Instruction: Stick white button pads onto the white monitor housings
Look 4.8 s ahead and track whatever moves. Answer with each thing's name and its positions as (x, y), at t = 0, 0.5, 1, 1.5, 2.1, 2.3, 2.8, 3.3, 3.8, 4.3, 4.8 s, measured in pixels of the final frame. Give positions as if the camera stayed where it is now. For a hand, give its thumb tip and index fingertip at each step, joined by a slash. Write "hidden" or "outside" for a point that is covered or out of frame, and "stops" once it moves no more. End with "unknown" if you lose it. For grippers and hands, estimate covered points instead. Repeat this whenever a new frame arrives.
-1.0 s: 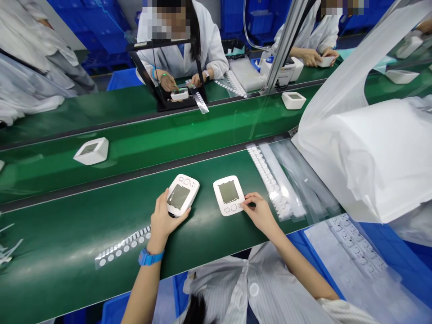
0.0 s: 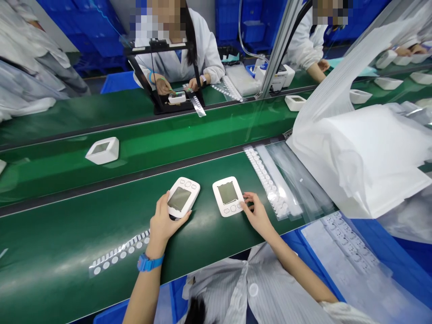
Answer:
white monitor housing: (228, 196) (225, 183) (213, 161) (209, 87) stops
white monitor housing: (182, 197) (176, 195) (176, 196) (182, 194) (207, 188) (212, 191) (224, 199) stops
clear strip of round and oblong white button pads: (120, 253) (120, 253) (120, 253) (120, 253) (120, 253) (146, 235) (194, 244) (206, 246) (207, 248) (206, 246) (213, 248)
left hand: (189, 209)/(170, 190) (174, 209)/(155, 194) (166, 212)/(156, 194) (166, 204)/(164, 193) (189, 193)/(191, 180) (182, 191)/(189, 192) (199, 194)/(200, 204) (208, 214)/(210, 210) (207, 217)/(210, 212) (199, 214)/(201, 210) (209, 212)/(211, 216)
right hand: (240, 203)/(243, 194) (231, 201)/(234, 180) (223, 158)/(222, 157) (207, 90)/(211, 90) (192, 154)/(190, 152) (200, 187)/(200, 182) (211, 209)/(209, 208) (213, 207)/(210, 208) (213, 210)/(209, 212) (213, 218)/(211, 221) (231, 213)/(234, 216)

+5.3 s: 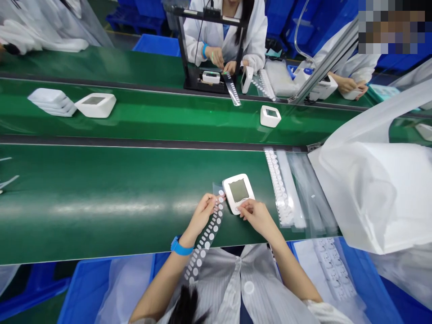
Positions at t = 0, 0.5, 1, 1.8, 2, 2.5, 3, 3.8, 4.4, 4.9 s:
white monitor housing: (239, 193) (239, 193) (239, 193) (239, 193) (239, 193) (239, 193) (239, 193) (239, 193) (237, 192) (252, 132)
clear strip of round and oblong white button pads: (207, 237) (208, 236) (209, 236) (211, 241) (213, 240) (209, 237) (210, 238) (210, 238) (211, 239) (201, 207)
left hand: (216, 198)/(216, 202) (216, 198)/(216, 202) (219, 201)/(219, 199) (223, 206)/(222, 206) (222, 207)/(222, 206) (220, 203)/(222, 201) (221, 203)/(222, 200) (220, 203)/(222, 200) (225, 200)/(226, 203) (201, 184)/(204, 186)
right hand: (239, 207)/(241, 211) (240, 208)/(241, 210) (239, 206)/(246, 206) (227, 204)/(222, 204) (227, 203)/(223, 204) (254, 202)/(254, 204) (253, 201)/(252, 204) (253, 201)/(256, 199) (252, 198)/(247, 190) (261, 140)/(263, 135)

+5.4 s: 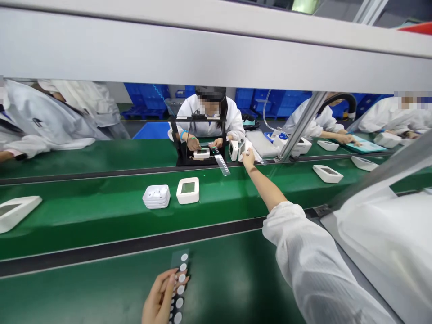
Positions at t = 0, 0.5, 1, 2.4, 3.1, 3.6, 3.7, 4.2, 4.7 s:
white monitor housing: (244, 173) (240, 151) stops
white monitor housing: (188, 190) (188, 190) (203, 200) outside stops
clear strip of round and oblong white button pads: (180, 290) (181, 295) outside outside outside outside outside outside outside
left hand: (176, 277)/(179, 272) (181, 263)/(184, 259) (181, 274)/(179, 255) outside outside outside outside outside outside

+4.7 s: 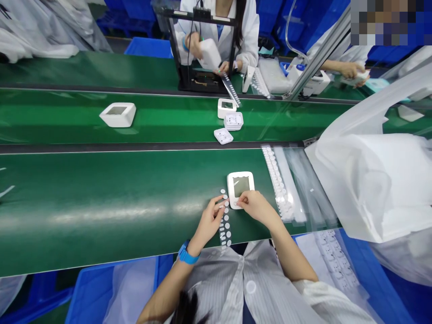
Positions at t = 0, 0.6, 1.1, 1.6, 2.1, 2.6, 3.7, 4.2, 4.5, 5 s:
right hand: (239, 203)/(240, 206) (239, 202)/(240, 204) (242, 195)/(249, 199) (237, 201)/(245, 202) (240, 200)/(245, 202) (236, 204)/(235, 204) (255, 199)/(254, 204) stops

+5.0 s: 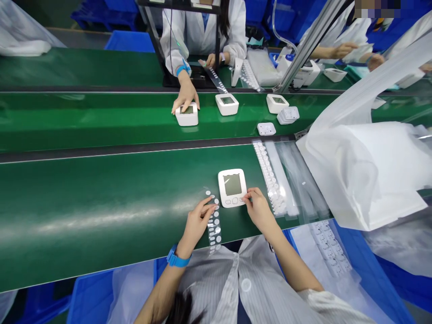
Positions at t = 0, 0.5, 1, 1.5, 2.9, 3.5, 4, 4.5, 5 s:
white monitor housing: (233, 187) (233, 187) (233, 187) (233, 187) (244, 139) (230, 75) (239, 71) stops
clear strip of round and oblong white button pads: (214, 222) (215, 224) (215, 222) (215, 222) (180, 190) (179, 166) (180, 171) (180, 192) (188, 201)
clear strip with a few oblong white pads: hidden hidden hidden hidden (190, 151) (195, 159) (199, 157) (194, 174) (212, 191)
left hand: (214, 208)/(212, 198) (214, 207)/(212, 198) (215, 205)/(214, 195) (216, 206)/(216, 196) (174, 169)/(178, 163) (185, 177)/(186, 159) (185, 177)/(188, 161) (183, 173)/(183, 158) (185, 176)/(185, 161)
right hand: (245, 197)/(244, 201) (246, 194)/(249, 192) (234, 199)/(245, 181) (230, 200)/(245, 179) (253, 141)/(255, 134) (225, 68)/(228, 63) (217, 64)/(220, 60) (199, 190)/(189, 174) (221, 192)/(217, 181)

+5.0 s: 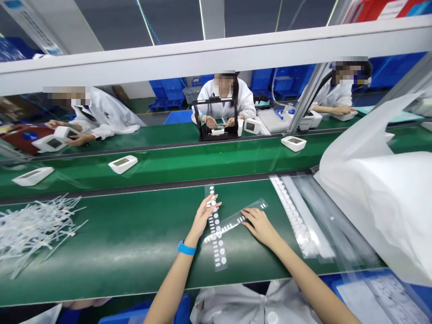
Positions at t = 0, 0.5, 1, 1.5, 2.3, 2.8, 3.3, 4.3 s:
white monitor housing: (123, 164) (123, 164) (123, 164) (123, 164) (123, 164) (123, 164) (159, 158) (237, 218)
clear strip of round and oblong white button pads: (215, 229) (208, 237) (204, 234) (204, 235) (215, 232) (208, 231) (209, 230) (212, 230)
clear strip with a few oblong white pads: (235, 221) (238, 222) (278, 220) (303, 217) hidden hidden hidden hidden
left hand: (214, 206)/(214, 194) (205, 210)/(205, 201) (196, 208)/(197, 200) (197, 208)/(197, 200) (219, 204)/(219, 198) (210, 209)/(211, 203) unknown
right hand: (244, 223)/(239, 212) (242, 222)/(245, 215) (268, 212)/(269, 215) (305, 212)/(304, 206) (246, 212)/(243, 206) (188, 175)/(184, 169) (164, 167)/(151, 165) (225, 205)/(232, 198)

